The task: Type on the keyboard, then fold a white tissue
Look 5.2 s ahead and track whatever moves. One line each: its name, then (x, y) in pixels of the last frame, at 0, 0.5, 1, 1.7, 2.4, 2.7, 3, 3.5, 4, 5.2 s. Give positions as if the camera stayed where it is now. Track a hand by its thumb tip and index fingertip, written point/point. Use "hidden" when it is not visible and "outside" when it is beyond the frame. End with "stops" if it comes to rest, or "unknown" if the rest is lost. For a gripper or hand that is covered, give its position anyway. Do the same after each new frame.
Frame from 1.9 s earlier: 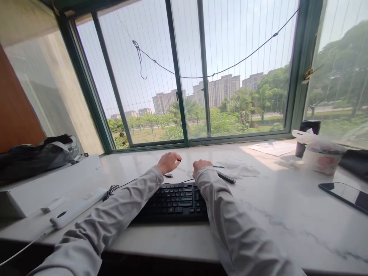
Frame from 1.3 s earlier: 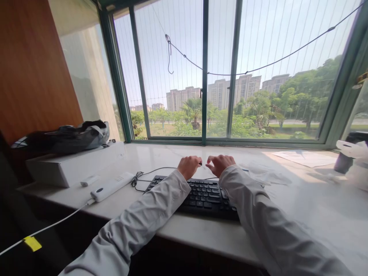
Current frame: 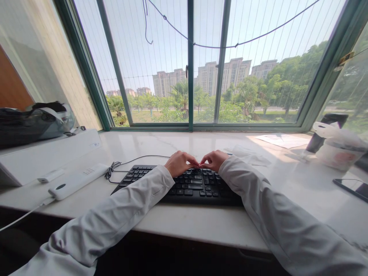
left hand: (198, 166)/(199, 166) (195, 168)/(200, 168) (194, 170)/(196, 172) (169, 151)/(171, 152) (180, 169)/(180, 167) (180, 168)/(179, 167) (180, 167)/(180, 166) (180, 168)/(179, 167) (181, 163)/(179, 163) (143, 167)/(132, 165)
right hand: (200, 167)/(201, 165) (200, 169)/(201, 167) (203, 171)/(204, 172) (211, 154)/(210, 153) (209, 157)/(209, 157) (209, 157)/(209, 157) (208, 157)/(209, 157) (208, 157)/(208, 157) (208, 157)/(208, 157) (223, 165)/(228, 165)

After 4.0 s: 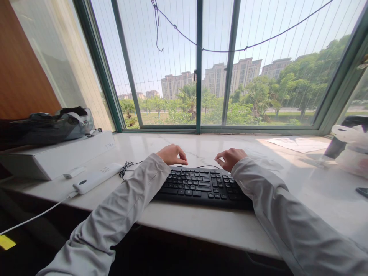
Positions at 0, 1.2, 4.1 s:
white tissue: (259, 163) hidden (203, 160)
left hand: (189, 166)/(187, 165) (153, 168)/(143, 166) (200, 155)/(202, 158)
right hand: (216, 160)/(216, 160) (231, 168)/(236, 169) (213, 141)/(205, 148)

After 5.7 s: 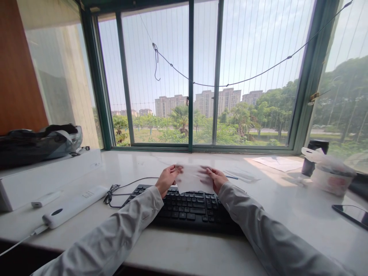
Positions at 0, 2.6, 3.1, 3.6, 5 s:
right hand: (202, 168)/(202, 167) (207, 162)/(201, 167) (209, 170)/(212, 149) unknown

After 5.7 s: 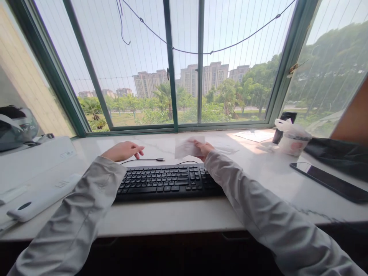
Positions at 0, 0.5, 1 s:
white tissue: (189, 148) (181, 150) (120, 170)
left hand: (147, 150)/(143, 156) (125, 152)/(120, 158) (125, 157)/(118, 163)
right hand: (192, 140)/(190, 141) (178, 143)/(176, 145) (121, 173)/(116, 174)

